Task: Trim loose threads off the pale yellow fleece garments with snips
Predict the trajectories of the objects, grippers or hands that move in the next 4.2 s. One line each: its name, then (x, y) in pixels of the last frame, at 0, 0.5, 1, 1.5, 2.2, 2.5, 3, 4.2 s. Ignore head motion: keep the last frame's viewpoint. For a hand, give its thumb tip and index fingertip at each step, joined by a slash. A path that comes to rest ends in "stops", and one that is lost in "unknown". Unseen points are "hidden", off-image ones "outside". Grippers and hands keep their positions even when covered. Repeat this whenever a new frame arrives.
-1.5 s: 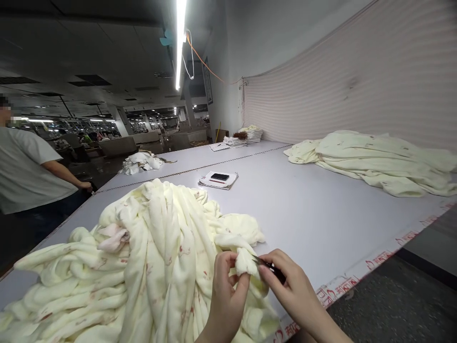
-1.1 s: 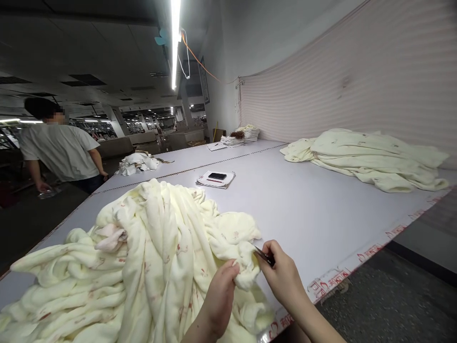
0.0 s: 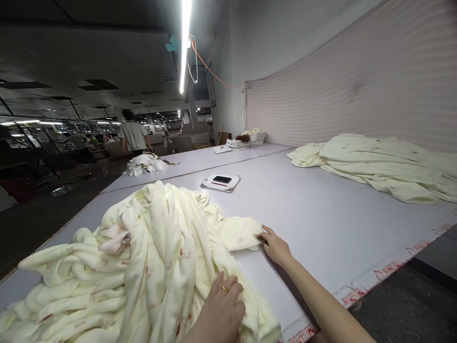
black thread snips: (262, 238) (262, 244) (259, 274) (257, 276) (260, 281) (256, 279) (257, 249) (258, 282)
tied bundle of pale yellow fleece garments: (146, 267) (146, 269) (140, 274) (139, 275) (140, 272) (140, 273) (145, 269) (144, 268)
left hand: (242, 337)/(247, 325) (253, 265)/(247, 249) (230, 270)/(228, 265) (229, 275)/(229, 270) (230, 273)/(239, 263) (231, 273)/(242, 264) (248, 323)/(243, 334) (239, 282)/(242, 269)
right hand: (264, 243)/(258, 239) (254, 242)/(248, 244) (256, 278)/(250, 271) (250, 275)/(244, 276) (252, 284)/(246, 273) (251, 280)/(245, 272) (264, 257)/(254, 244) (257, 281)/(249, 274)

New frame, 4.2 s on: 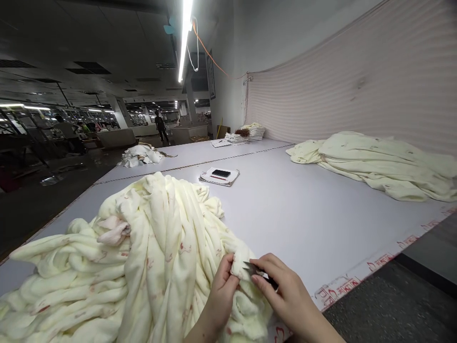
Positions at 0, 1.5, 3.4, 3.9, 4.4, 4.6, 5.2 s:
black thread snips: (260, 273) (263, 271) hidden hidden hidden hidden (189, 282)
tied bundle of pale yellow fleece garments: (144, 260) (144, 262) (142, 270) (98, 262) (121, 320) (128, 320) (125, 330)
left hand: (241, 273)/(243, 261) (237, 268)/(239, 284) unknown
right hand: (259, 272)/(250, 265) (256, 272)/(256, 274) (121, 210)/(123, 206) (164, 206)/(163, 214) (185, 287)/(174, 289) (200, 274)/(192, 271) (182, 287)/(182, 283)

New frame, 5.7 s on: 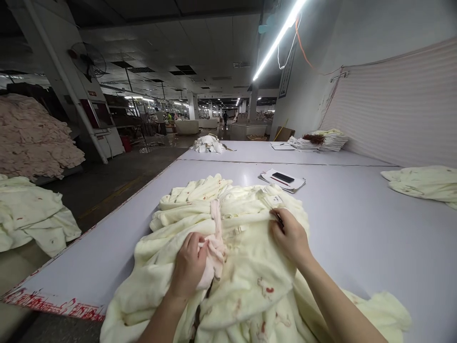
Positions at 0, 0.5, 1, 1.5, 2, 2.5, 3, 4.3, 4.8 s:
black thread snips: (278, 220) (275, 279) (314, 252) (317, 255) (313, 251) (295, 248) (319, 238) (304, 239) (325, 239)
tied bundle of pale yellow fleece garments: (218, 257) (218, 249) (227, 244) (229, 244) (229, 245) (225, 246) (231, 237) (228, 242) (230, 234)
left hand: (204, 242)/(205, 245) (237, 274)/(252, 252) (278, 275)/(282, 273) (276, 255)/(277, 258) (235, 268)/(228, 279) (240, 251)/(252, 232) (272, 262)/(280, 246) (251, 250)/(247, 234) (266, 243)/(274, 232)
right hand: (277, 223)/(270, 214) (269, 271)/(261, 261) (304, 246)/(300, 248) (304, 252)/(300, 251) (303, 245)/(298, 249) (285, 245)/(278, 236) (308, 235)/(313, 246) (292, 231)/(286, 228) (316, 232)/(312, 239)

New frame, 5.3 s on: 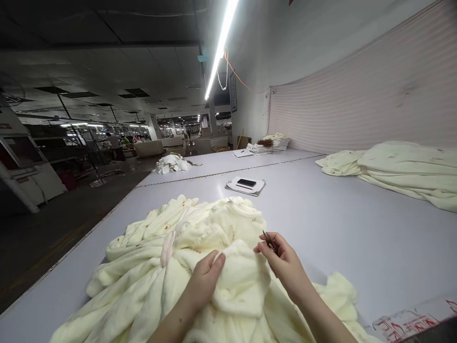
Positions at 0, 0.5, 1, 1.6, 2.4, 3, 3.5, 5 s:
black thread snips: (268, 241) (258, 222) (269, 242) (286, 239) (259, 224) (252, 272) (263, 253) hidden
left hand: (226, 253)/(226, 269) (197, 324)/(192, 335) (243, 242)/(240, 221) (252, 281)/(254, 260) outside (230, 251)/(232, 242) (234, 254)/(239, 254) (234, 275)/(244, 277)
right hand: (260, 242)/(259, 241) (252, 223)/(249, 215) (261, 238)/(260, 229) (274, 236)/(272, 239) (251, 224)/(250, 215) (243, 271)/(241, 280) (254, 253)/(252, 250) unknown

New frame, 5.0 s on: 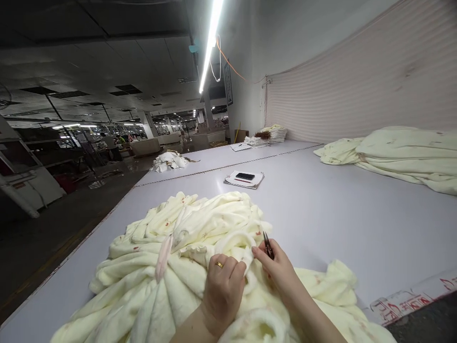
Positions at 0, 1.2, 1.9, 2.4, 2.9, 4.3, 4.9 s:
black thread snips: hidden (283, 253) (265, 248) (288, 280) (273, 278) (271, 285) (272, 286)
tied bundle of pale yellow fleece garments: (186, 271) (175, 291) (182, 283) (181, 299) (176, 299) stops
left hand: (235, 270)/(244, 271) (216, 342)/(220, 337) (241, 312)/(248, 289) (260, 289)/(261, 279) (249, 293)/(252, 277) (249, 279)/(258, 275) (251, 286)/(257, 280)

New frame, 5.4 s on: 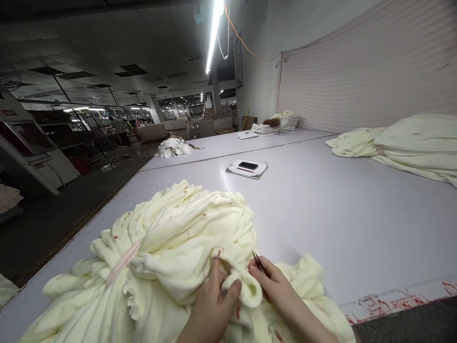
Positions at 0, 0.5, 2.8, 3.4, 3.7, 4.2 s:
black thread snips: (259, 265) (263, 270) (223, 246) (223, 272) (213, 275) (210, 275)
tied bundle of pale yellow fleece garments: (164, 267) (161, 272) (110, 266) (100, 290) stops
left hand: (234, 278)/(220, 253) (231, 272)/(228, 251) (141, 288)/(149, 279) (193, 283)/(194, 274) (188, 285)/(188, 274) (186, 291)/(184, 279)
right hand: (251, 263)/(251, 273) (251, 279)/(250, 271) (215, 245)/(217, 245) (216, 275)/(214, 269) (206, 277)/(202, 271) (205, 279)/(200, 277)

